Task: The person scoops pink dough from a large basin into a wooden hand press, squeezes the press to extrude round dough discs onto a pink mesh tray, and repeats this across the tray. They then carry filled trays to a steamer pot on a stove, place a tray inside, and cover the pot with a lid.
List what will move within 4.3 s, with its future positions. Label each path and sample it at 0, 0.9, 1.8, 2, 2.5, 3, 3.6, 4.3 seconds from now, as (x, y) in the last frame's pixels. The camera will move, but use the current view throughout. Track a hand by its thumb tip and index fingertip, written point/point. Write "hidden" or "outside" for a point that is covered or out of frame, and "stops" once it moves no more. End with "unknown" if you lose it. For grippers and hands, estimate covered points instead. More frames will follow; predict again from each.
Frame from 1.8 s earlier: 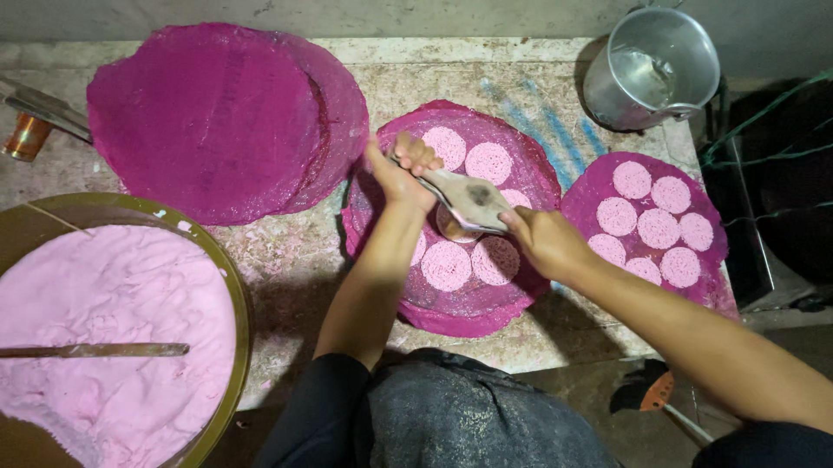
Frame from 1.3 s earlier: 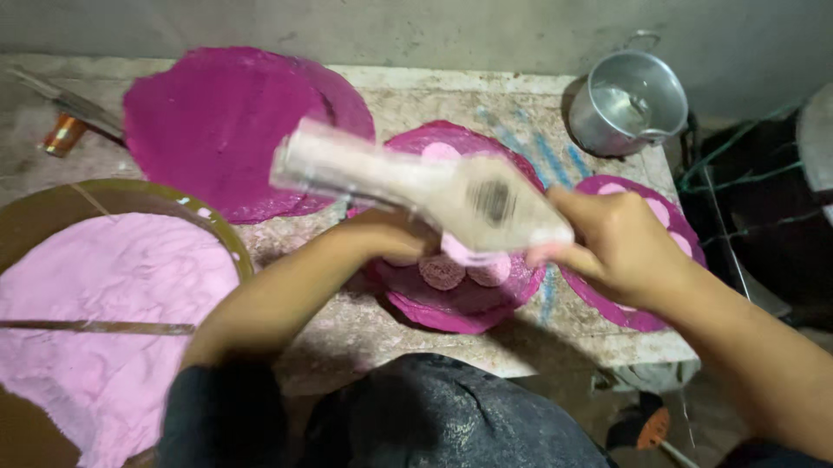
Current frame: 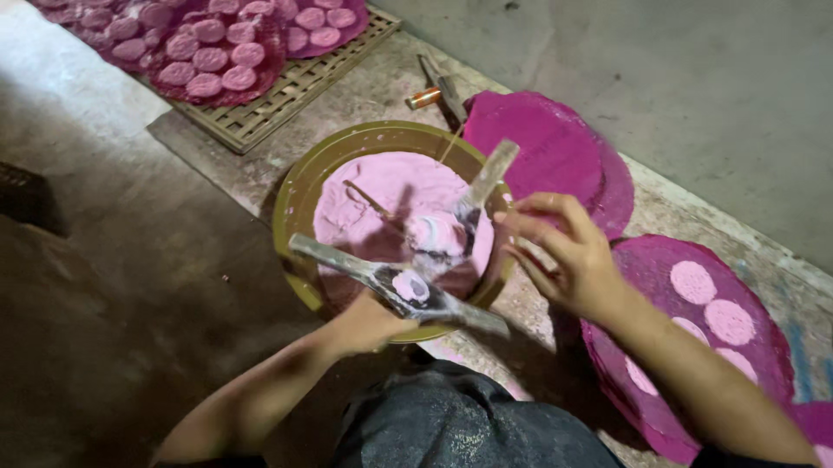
wooden hand press with brass barrel: (419, 266) (398, 257) (283, 221) (285, 219) (277, 209) (371, 228) (354, 186) (365, 188)
long wooden spatula: (374, 204) (374, 204) (390, 204) (393, 216) (404, 253) (428, 220) (430, 246) (457, 221)
left hand: (422, 323)/(430, 300) (386, 265)/(368, 217) (310, 229)/(295, 214) (313, 232)/(301, 217) (302, 221)/(291, 211) (383, 235)/(374, 195) (371, 191)/(346, 159) (363, 192)/(332, 149)
right hand: (505, 258)/(502, 218) (404, 227)/(395, 207) (405, 207)/(402, 205) (371, 207)/(376, 211) (422, 255)/(415, 248) (461, 237)/(445, 215) (426, 240)/(409, 205) (472, 226)/(469, 228)

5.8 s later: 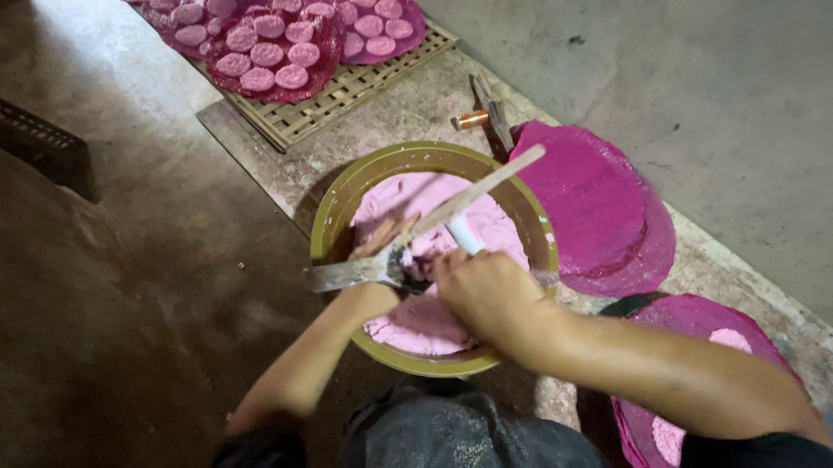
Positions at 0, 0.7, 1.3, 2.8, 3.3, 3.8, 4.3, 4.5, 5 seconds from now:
wooden hand press with brass barrel: (406, 250) (379, 208) (331, 178) outside outside (797, 430) outside outside outside
long wooden spatula: hidden (462, 298) (456, 242) (411, 228) stops
small white ring mold: (717, 415) (717, 415) (717, 415) (717, 415) (717, 415) (717, 415) (717, 415) (711, 411) (684, 350)
left hand: (421, 274)/(415, 218) (392, 231)/(372, 187) (353, 222)/(353, 206) outside outside (755, 311)/(778, 317) (765, 362)/(778, 357) (712, 435)/(733, 379) (684, 373)/(690, 317)
right hand: (464, 283)/(463, 271) (461, 288)/(445, 250) (474, 270)/(464, 228) outside outside outside outside outside outside

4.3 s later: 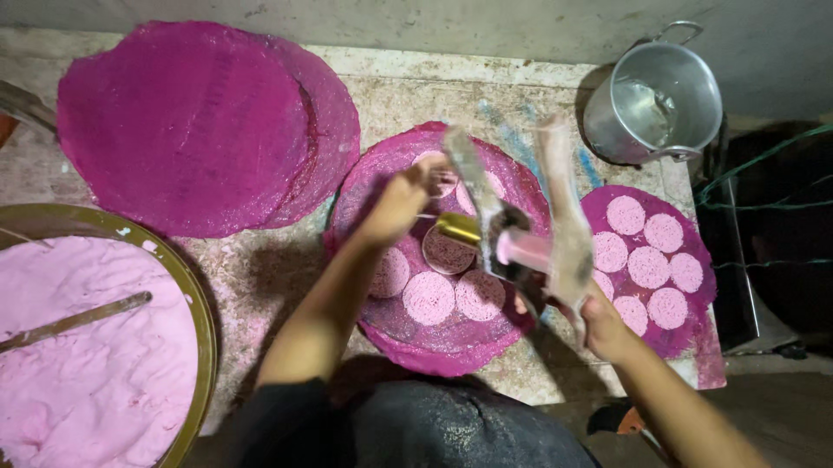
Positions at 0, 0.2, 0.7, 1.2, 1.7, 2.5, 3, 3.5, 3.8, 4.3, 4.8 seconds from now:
wooden hand press with brass barrel: (523, 247) (583, 266) (648, 305) (623, 310) (602, 307) (399, 254) (407, 248) (389, 255) (395, 240) (393, 243) (583, 300)
small white ring mold: (448, 250) (449, 249) (402, 210) (376, 251) (396, 274) (384, 282) stops
pink mesh sheet with dough discs: (439, 244) (439, 244) (439, 244) (449, 258) stops
round tray lined with pink mesh sheets: (437, 252) (437, 252) (437, 252) (449, 267) (437, 274) stops
left hand: (438, 190)/(454, 166) (456, 273)/(445, 208) (410, 236)/(385, 175) (359, 282)/(324, 244) (397, 308)/(372, 240) (277, 202)/(294, 194) (303, 202)/(316, 196) (290, 200)/(302, 200) (297, 186)/(314, 185) (287, 189)/(314, 165) (399, 309)/(374, 243)
right hand: (592, 301)/(531, 269) (634, 347)/(569, 276) (683, 405)/(609, 315) (662, 408)/(585, 323) (640, 400)/(571, 323) (444, 265)/(457, 312) (440, 265)/(465, 286) (427, 271)/(448, 307) (434, 261)/(447, 280) (437, 289)/(433, 267) (600, 377)/(550, 325)

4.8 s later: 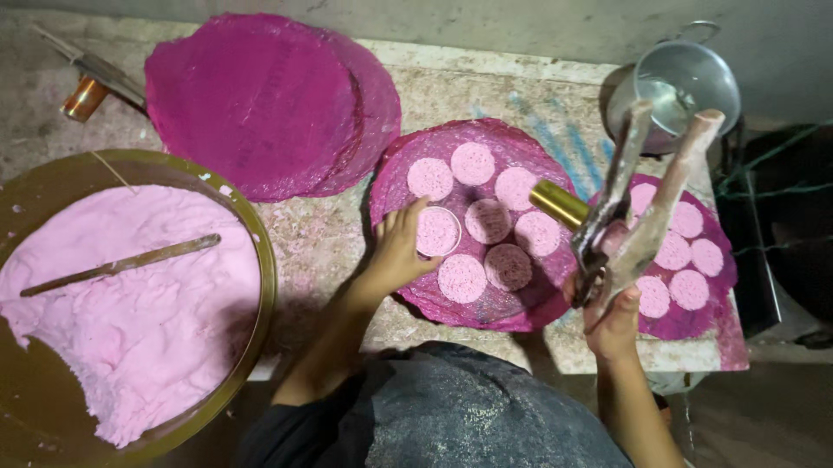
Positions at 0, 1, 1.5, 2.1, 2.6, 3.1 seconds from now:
wooden hand press with brass barrel: (618, 234) (268, 187) (295, 197) stops
small white ring mold: (436, 231) (298, 335) (318, 346) (346, 361) stops
pink mesh sheet with dough discs: (482, 221) (482, 221) (461, 220) (482, 229) (507, 242) (655, 297)
left hand: (441, 258)/(423, 193) (314, 351)/(294, 298) (358, 265)/(353, 237) (394, 229)/(378, 218) (427, 203)/(416, 200) (617, 212)/(609, 199)
right hand: (636, 297)/(586, 265) (297, 230)/(311, 197) (550, 204)/(561, 194) (559, 207)/(571, 198) (590, 198)/(595, 196) (753, 331)/(754, 331)

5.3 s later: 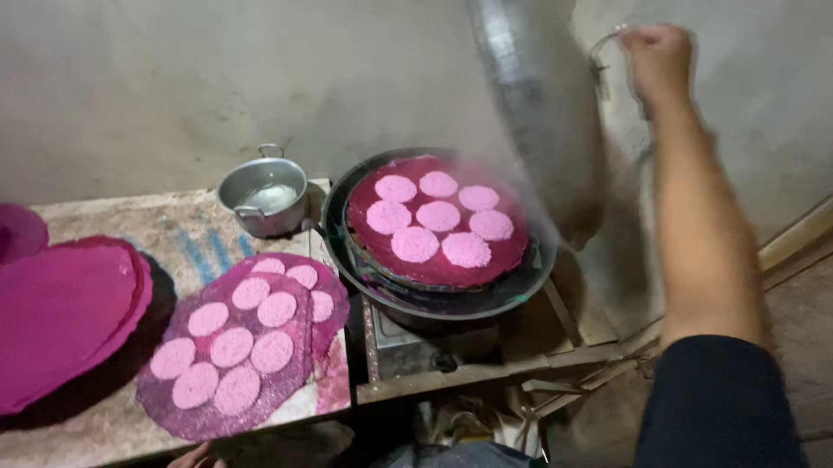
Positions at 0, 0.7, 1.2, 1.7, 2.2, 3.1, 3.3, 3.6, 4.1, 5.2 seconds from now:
large metal pot lid: (544, 110) (570, 225) (575, 233) (561, 177) (580, 210) (581, 238) stops
stack of steamer trays with green strings: (437, 224) (437, 224) (437, 224) (437, 224) (437, 224) (437, 224) (437, 224) (437, 224) (443, 221) (389, 169)
left hand: (230, 451)/(216, 437) (278, 467)/(262, 453) outside/(280, 458) (303, 452)/(287, 440) (308, 400)/(295, 387) (321, 276)/(326, 268) (328, 243)/(346, 243) (338, 192)/(350, 208) (301, 131)/(301, 142) outside
right hand: (609, 14)/(613, 30) (615, 172)/(619, 193) (601, 188)/(606, 202) (605, 189)/(603, 198) (611, 191)/(608, 199) (721, 238)/(715, 233) (686, 312)/(693, 313) (552, 327)/(584, 297) (607, 299)/(606, 291) outside

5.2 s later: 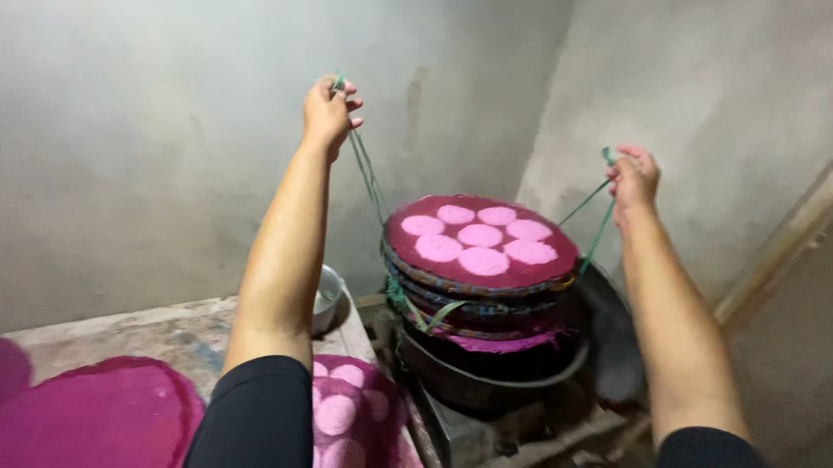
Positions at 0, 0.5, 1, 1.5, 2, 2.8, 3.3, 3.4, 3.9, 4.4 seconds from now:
stack of steamer trays with green strings: (480, 266) (290, 289) outside outside outside outside outside outside outside hidden
left hand: (352, 58)/(367, 52) outside outside unknown
right hand: (611, 140)/(612, 127) (445, 109)/(441, 83) (105, 149)/(101, 125) outside outside outside outside outside outside outside

